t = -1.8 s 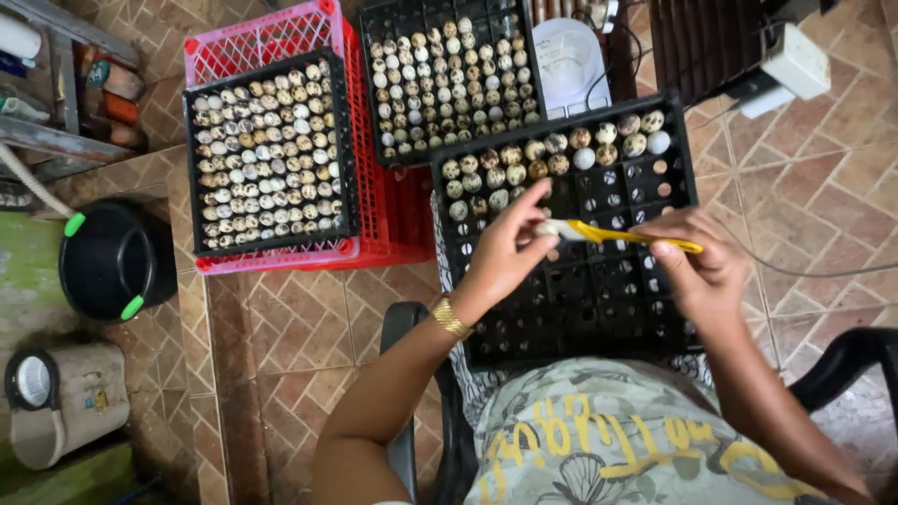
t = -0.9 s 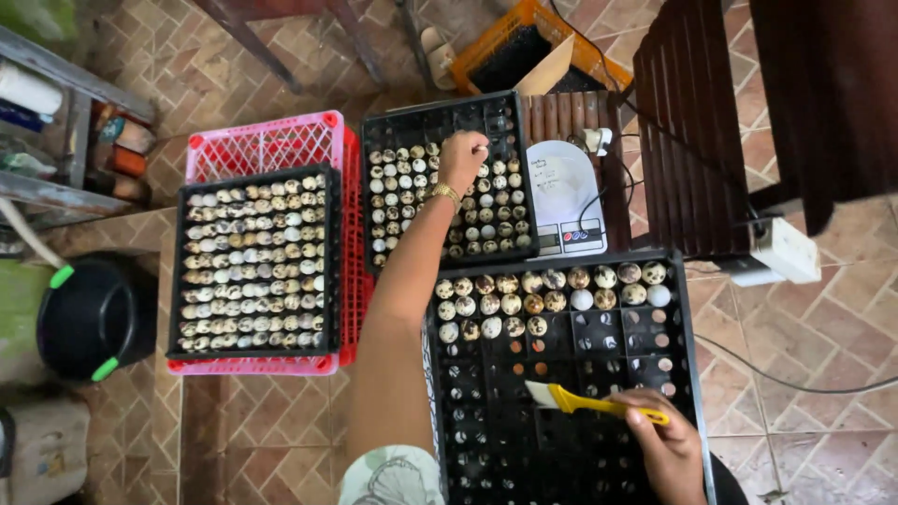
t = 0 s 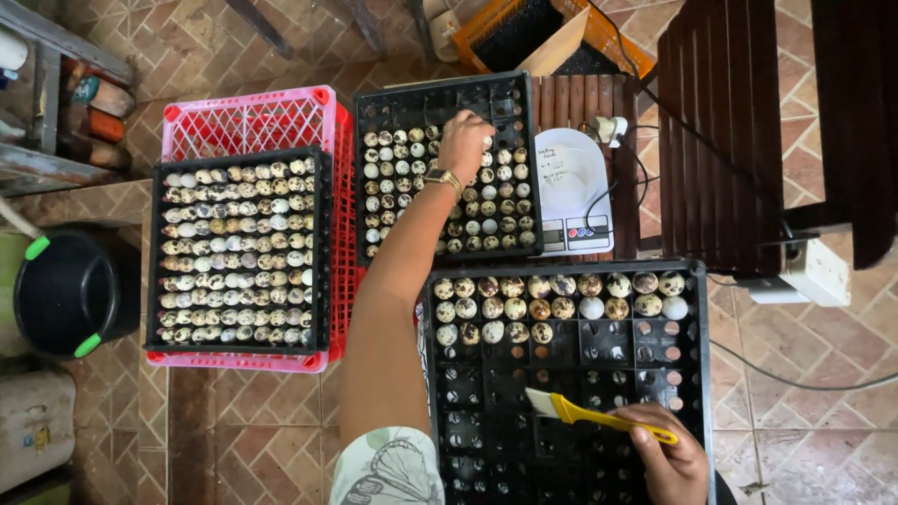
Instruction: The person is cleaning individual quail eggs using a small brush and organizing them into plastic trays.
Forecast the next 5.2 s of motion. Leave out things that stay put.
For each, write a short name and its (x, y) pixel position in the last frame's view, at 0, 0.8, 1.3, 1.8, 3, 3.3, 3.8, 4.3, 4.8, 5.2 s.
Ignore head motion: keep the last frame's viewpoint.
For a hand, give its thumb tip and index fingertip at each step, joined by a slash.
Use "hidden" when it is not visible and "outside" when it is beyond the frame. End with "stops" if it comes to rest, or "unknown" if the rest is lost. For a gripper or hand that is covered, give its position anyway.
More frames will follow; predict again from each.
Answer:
small yellow brush: (593, 417) (579, 445) (583, 469) (589, 466) (573, 446) (600, 438) (595, 435) (590, 420) (589, 426) (584, 431)
speckled quail egg: (485, 142) (454, 193) hidden hidden hidden hidden hidden hidden hidden hidden
speckled quail egg: (542, 332) (542, 332) hidden hidden (525, 358) (532, 371) (521, 383) (518, 381) (527, 385) (529, 375)
left hand: (486, 145)/(496, 134) (508, 326)/(520, 323) (540, 343)/(546, 325) (540, 354)/(534, 351) (507, 383)/(509, 370) (518, 413)/(515, 374) (528, 452)/(524, 381) (523, 452)/(523, 381) (511, 428)/(523, 388) (512, 407)/(524, 386)
right hand: (635, 427)/(622, 414) (618, 454)/(608, 441) (624, 472)/(613, 459) (640, 477)/(624, 462) (627, 477)/(616, 457) (657, 471)/(650, 450) (669, 464)/(647, 439) (655, 446)/(636, 425) (661, 458)/(645, 441) (652, 459)/(634, 440)

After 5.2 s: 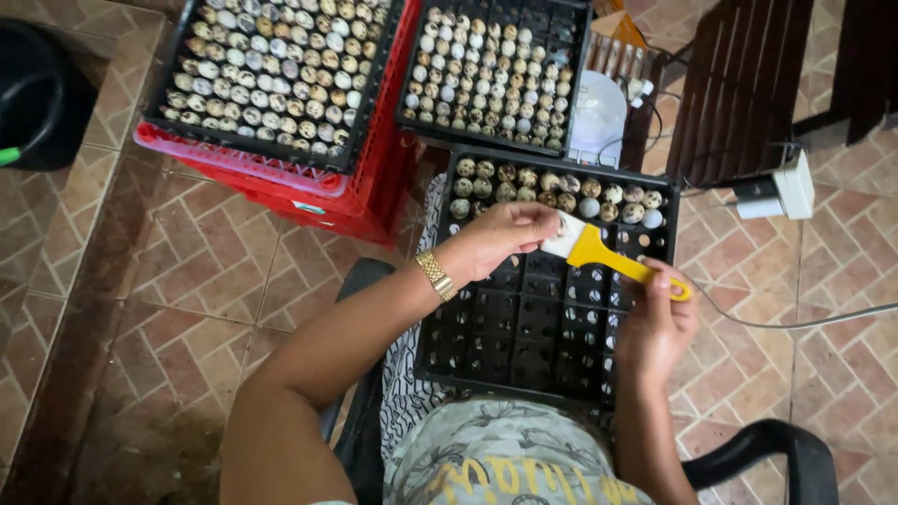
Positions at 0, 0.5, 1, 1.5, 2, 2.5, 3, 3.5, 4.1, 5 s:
small yellow brush: (609, 257) (623, 256) (627, 257) (622, 264) (609, 261) (613, 257) (618, 257) (627, 260) (630, 260) (641, 262)
left hand: (556, 221)/(560, 220) (561, 213)/(563, 221) (549, 198)/(555, 207) (551, 210)/(555, 221) (551, 201)/(556, 222) (554, 199)/(560, 220) (539, 190)/(543, 209) (547, 213)/(555, 207) (541, 210)/(560, 236) (549, 222)/(558, 218)
right hand: (668, 274)/(653, 264) (685, 278)/(671, 267) (684, 281)/(674, 271) (684, 284)/(674, 273) (663, 276)/(655, 268) (665, 275)/(656, 269) (672, 271)/(661, 266) (683, 275)/(671, 268) (677, 276)/(672, 272) (692, 279)/(682, 278)

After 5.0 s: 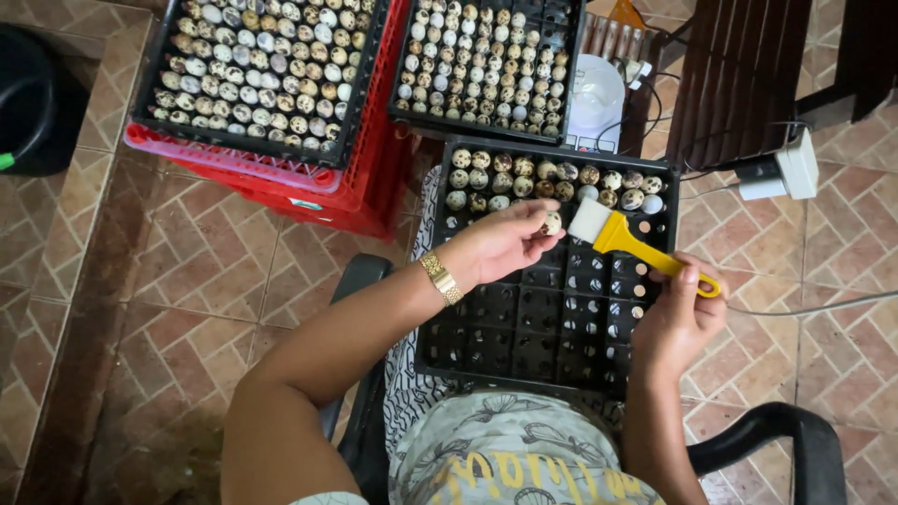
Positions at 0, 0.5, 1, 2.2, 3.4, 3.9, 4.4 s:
small yellow brush: (640, 250) (610, 253) (613, 250) (613, 252) (608, 253) (631, 255) (614, 264)
right hand: (692, 266)/(682, 265) (666, 264)/(656, 258) (667, 262)/(660, 260) (667, 262)/(659, 260) (665, 269)/(661, 266) (687, 276)/(680, 269) (674, 281)/(670, 275)

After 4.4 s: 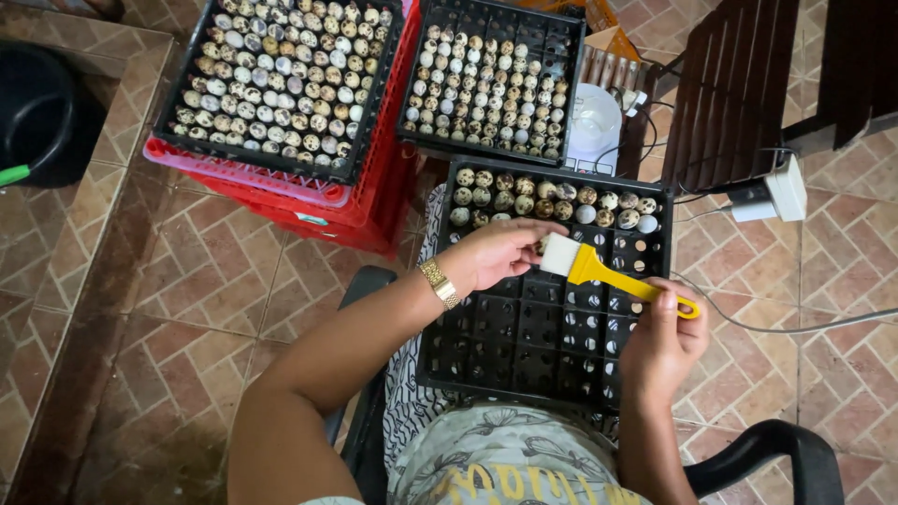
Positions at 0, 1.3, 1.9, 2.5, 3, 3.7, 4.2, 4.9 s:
speckled quail egg: (542, 245) (554, 248) (549, 247) (552, 243) (554, 247) (558, 253) (555, 248) (550, 241)
left hand: (549, 230)/(560, 229) (556, 239)/(560, 236) (545, 221)/(549, 234) (553, 232)/(557, 233) (561, 269)/(603, 209) (548, 253)/(592, 200) (544, 253)/(595, 211) (556, 246)/(559, 219)
right hand: (671, 295)/(667, 289) (670, 282)/(664, 277) (670, 285)/(670, 282) (673, 286)/(670, 283) (674, 280)/(659, 275) (634, 294)/(632, 288) (657, 287)/(651, 284) (646, 301)/(638, 291)

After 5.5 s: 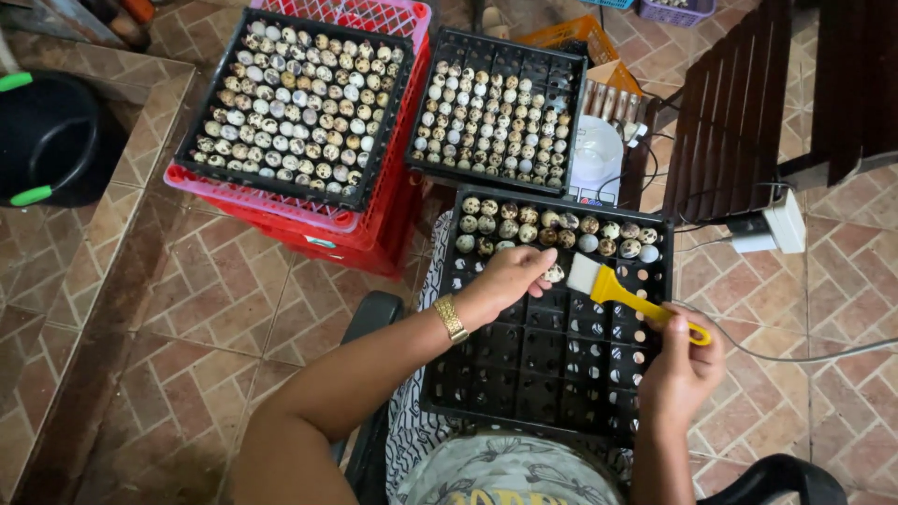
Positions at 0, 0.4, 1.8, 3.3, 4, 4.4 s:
small yellow brush: (633, 300) (623, 301) (561, 319) (560, 318) (549, 357) (596, 342)
speckled quail egg: (553, 274) (550, 275) (552, 77) (543, 86) stops
left hand: (553, 254)/(546, 278) (551, 254)/(553, 277) (553, 77)/(558, 74) (559, 94)/(563, 100) (528, 204)/(523, 189) (525, 265)/(527, 270)
right hand: (677, 318)/(674, 311) (671, 317)/(667, 310) (593, 322)/(583, 316) (595, 322)/(588, 317) (579, 355)/(576, 346) (627, 340)/(621, 331)

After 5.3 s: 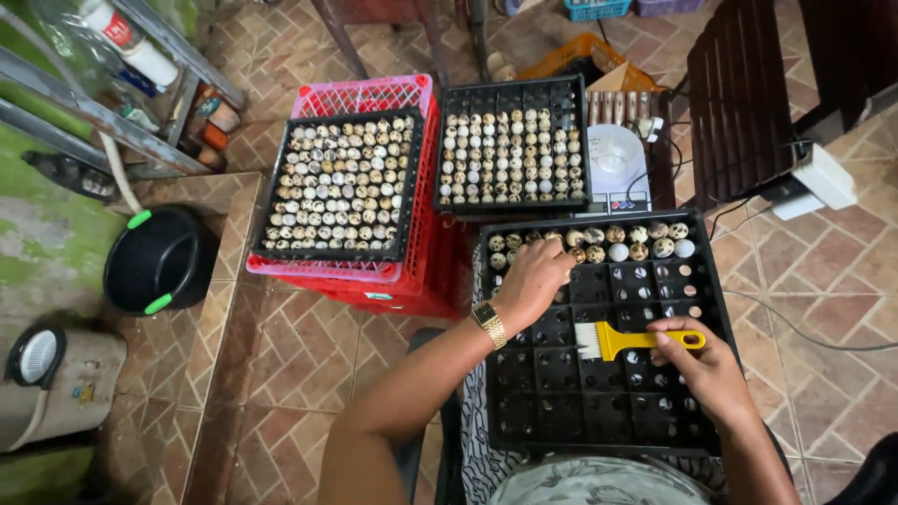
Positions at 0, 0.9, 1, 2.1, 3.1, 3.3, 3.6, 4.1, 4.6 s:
small yellow brush: (636, 339) (646, 344) (661, 342) (631, 327) (643, 318) (629, 320) (643, 315) (645, 312) (651, 312)
speckled quail egg: hidden (590, 281) (592, 285) hidden hidden hidden (575, 324) (571, 319) (567, 314)
left hand: (565, 279)/(567, 270) (588, 271)/(603, 269) (590, 274)/(605, 270) (583, 311)/(595, 316) (569, 302)/(580, 303) (573, 307)/(585, 306) (571, 304)/(582, 305) (566, 295)/(577, 303) (563, 292)/(577, 299)
right hand: (660, 336)/(651, 329) (674, 344)/(662, 336) (694, 337)/(679, 334) (677, 323)/(669, 317) (692, 318)/(685, 303) (673, 316)/(666, 310) (686, 312)/(678, 306) (683, 310)/(676, 307) (692, 312)/(685, 308)

